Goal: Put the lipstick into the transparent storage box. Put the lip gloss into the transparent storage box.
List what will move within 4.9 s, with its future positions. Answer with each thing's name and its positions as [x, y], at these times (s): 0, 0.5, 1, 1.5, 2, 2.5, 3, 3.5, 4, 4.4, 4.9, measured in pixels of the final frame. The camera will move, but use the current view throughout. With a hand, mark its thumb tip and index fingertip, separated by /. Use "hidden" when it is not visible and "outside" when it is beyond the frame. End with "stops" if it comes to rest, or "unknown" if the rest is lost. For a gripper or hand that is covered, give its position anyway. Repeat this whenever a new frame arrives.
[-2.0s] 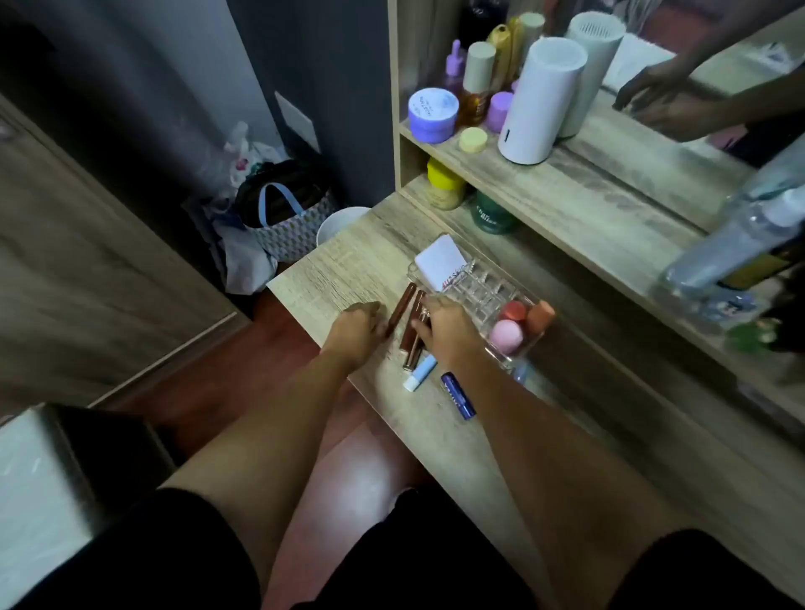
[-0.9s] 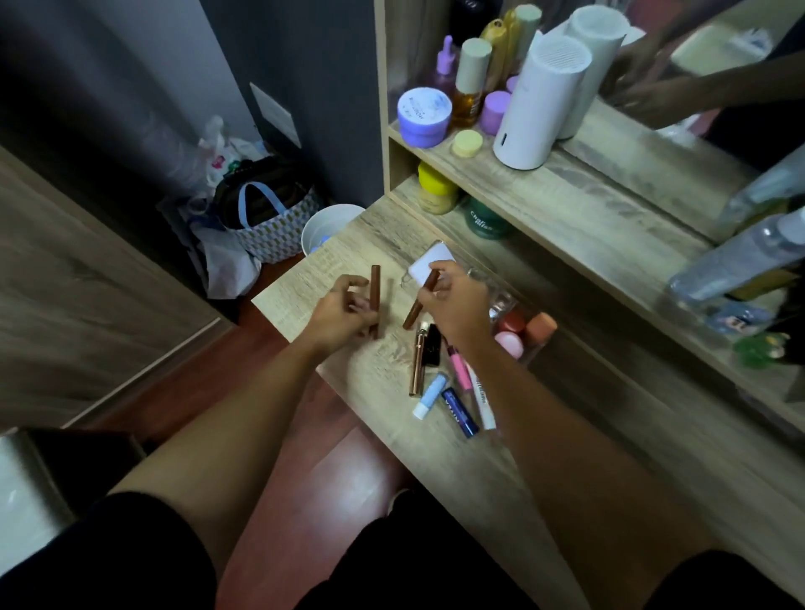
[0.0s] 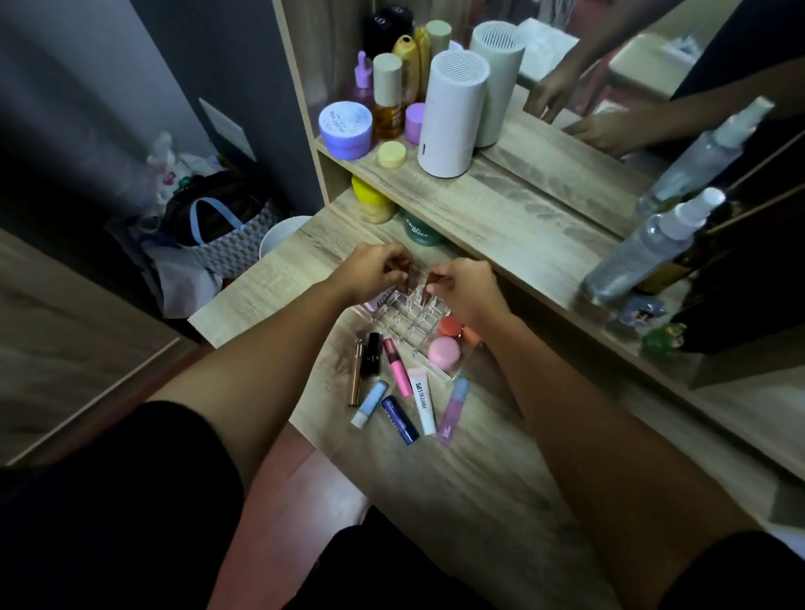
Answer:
pink lip gloss: [396, 366] [396, 366] [396, 366] [396, 366] [404, 382] [403, 377] [392, 301] [390, 292] [398, 294] stops
purple lip gloss with blue cap: [453, 410] [453, 410] [453, 410] [456, 418] [454, 412] [472, 413] [463, 296] [448, 293] [442, 300] stops
left hand: [401, 277]/[404, 265] [400, 277]/[407, 260] [382, 288]/[383, 262] [389, 410]/[387, 405] [399, 363]/[388, 359] [406, 362]/[380, 349] [385, 292]/[379, 288] [390, 291]/[389, 283] [399, 300]/[396, 289] [399, 300]/[398, 285] [398, 295]/[398, 282]
right hand: [431, 287]/[428, 273] [424, 295]/[429, 278] [437, 301]/[445, 277] [462, 394]/[479, 388] [452, 395]/[466, 395] [465, 396]/[483, 383] [461, 287]/[467, 277] [439, 292]/[454, 285] [434, 305]/[448, 297] [441, 300]/[446, 297] [443, 304]/[448, 298]

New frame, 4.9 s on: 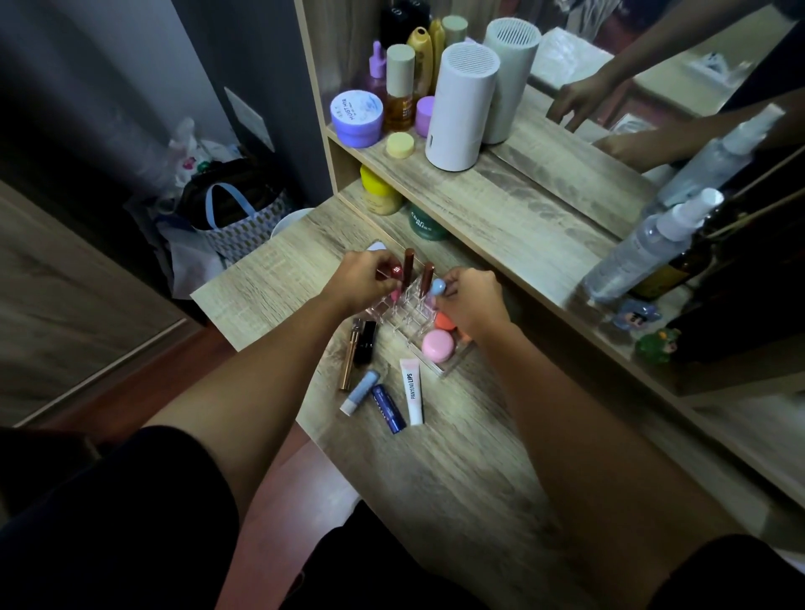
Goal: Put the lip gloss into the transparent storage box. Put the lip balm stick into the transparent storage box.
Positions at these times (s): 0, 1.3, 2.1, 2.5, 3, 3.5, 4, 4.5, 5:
slim gold lipstick: [348, 356] [329, 342] [364, 289] [398, 279] [403, 286] [406, 287] [409, 287] stops
black lipstick: [365, 342] [368, 341] [421, 316] [431, 309] [424, 308] stops
left hand: [395, 285]/[396, 272] [344, 354]/[322, 354] [366, 269]/[359, 258] [396, 281]/[392, 266] [403, 290]/[402, 273] [408, 286]/[407, 271] [409, 286]/[407, 270] [368, 315]/[366, 309] [358, 398]/[350, 380]
right hand: [439, 296]/[445, 291] [364, 339]/[376, 339] [413, 321]/[429, 308] [429, 322]/[439, 312] [418, 321]/[427, 305] [416, 317]/[424, 306] [422, 321]/[430, 306] [407, 361]/[409, 353] [381, 400]/[388, 386]

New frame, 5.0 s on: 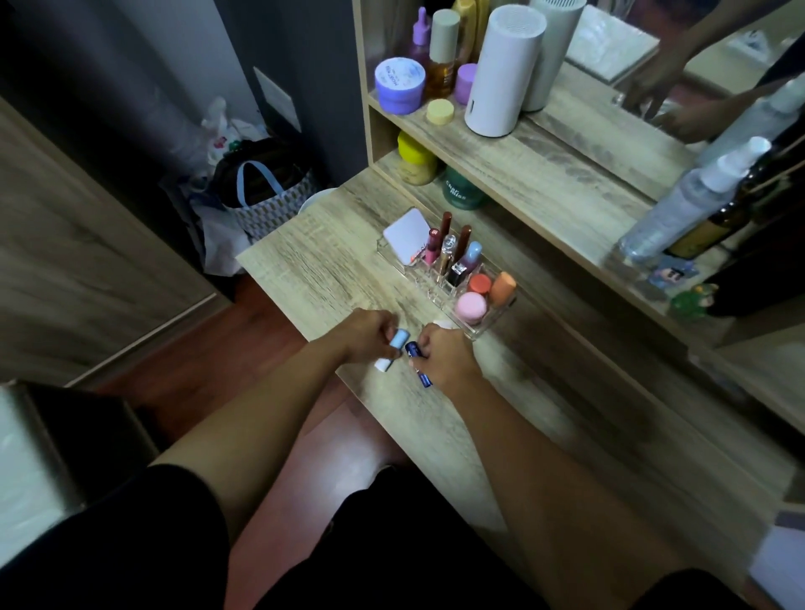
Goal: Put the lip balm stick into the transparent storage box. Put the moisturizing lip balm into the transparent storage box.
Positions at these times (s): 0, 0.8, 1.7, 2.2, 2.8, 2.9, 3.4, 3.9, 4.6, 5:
light blue lip balm stick: [392, 348] [412, 252] [417, 265] stops
dark blue lip balm stick: [418, 363] [440, 267] [431, 278] stops
white lip balm squeeze tube: [444, 326] [444, 326] [444, 326] [447, 334] [455, 273] [452, 277] [445, 279] [446, 286] stops
left hand: [395, 354]/[387, 338] [409, 262]/[404, 247] [395, 274]/[397, 261] [408, 324]/[387, 296] [406, 324]/[386, 295] [406, 324]/[385, 295] [406, 324]/[385, 297] [407, 324]/[386, 296] [407, 324]/[386, 296] [387, 295]/[371, 269]
right hand: [417, 357]/[422, 345] [438, 277]/[445, 257] [431, 293]/[438, 276] [437, 341]/[451, 324] [455, 280]/[457, 280] [453, 284]/[456, 280] [441, 283]/[450, 279] [464, 281]/[464, 232] [451, 274]/[452, 229] [431, 342]/[467, 330]

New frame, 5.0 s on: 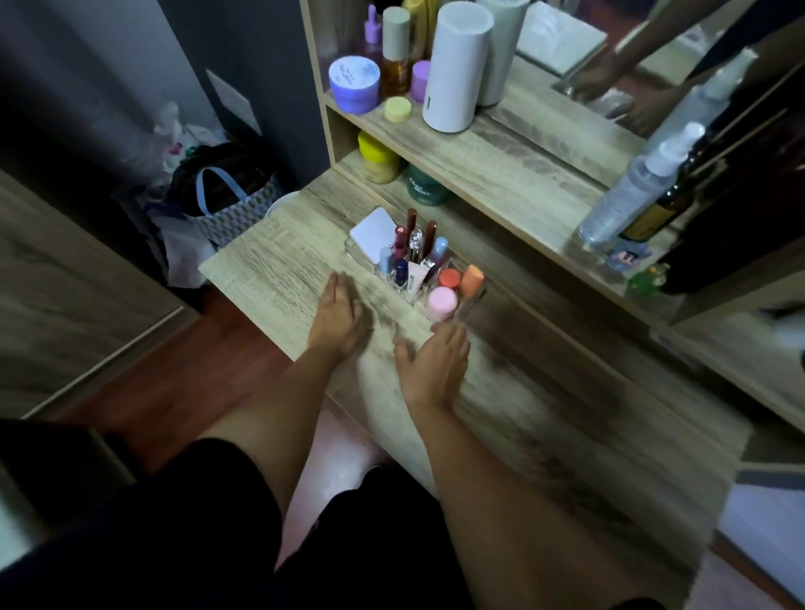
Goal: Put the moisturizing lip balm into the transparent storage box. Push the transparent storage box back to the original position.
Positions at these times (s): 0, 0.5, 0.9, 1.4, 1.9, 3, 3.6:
transparent storage box: [414, 269] [414, 271] [412, 270] [428, 286] [510, 348] [620, 413] [625, 414]
left hand: [357, 296]/[339, 271] [353, 260]/[350, 243] [355, 261]/[364, 237] [365, 277]/[376, 250] [437, 330]/[446, 300] [534, 394]/[546, 357] [536, 403]/[528, 342]
right hand: [404, 339]/[439, 325] [410, 319]/[486, 309] [423, 312]/[484, 295] [439, 334]/[506, 309] [516, 398]/[591, 375] [628, 461]/[706, 440] [630, 472]/[710, 442]

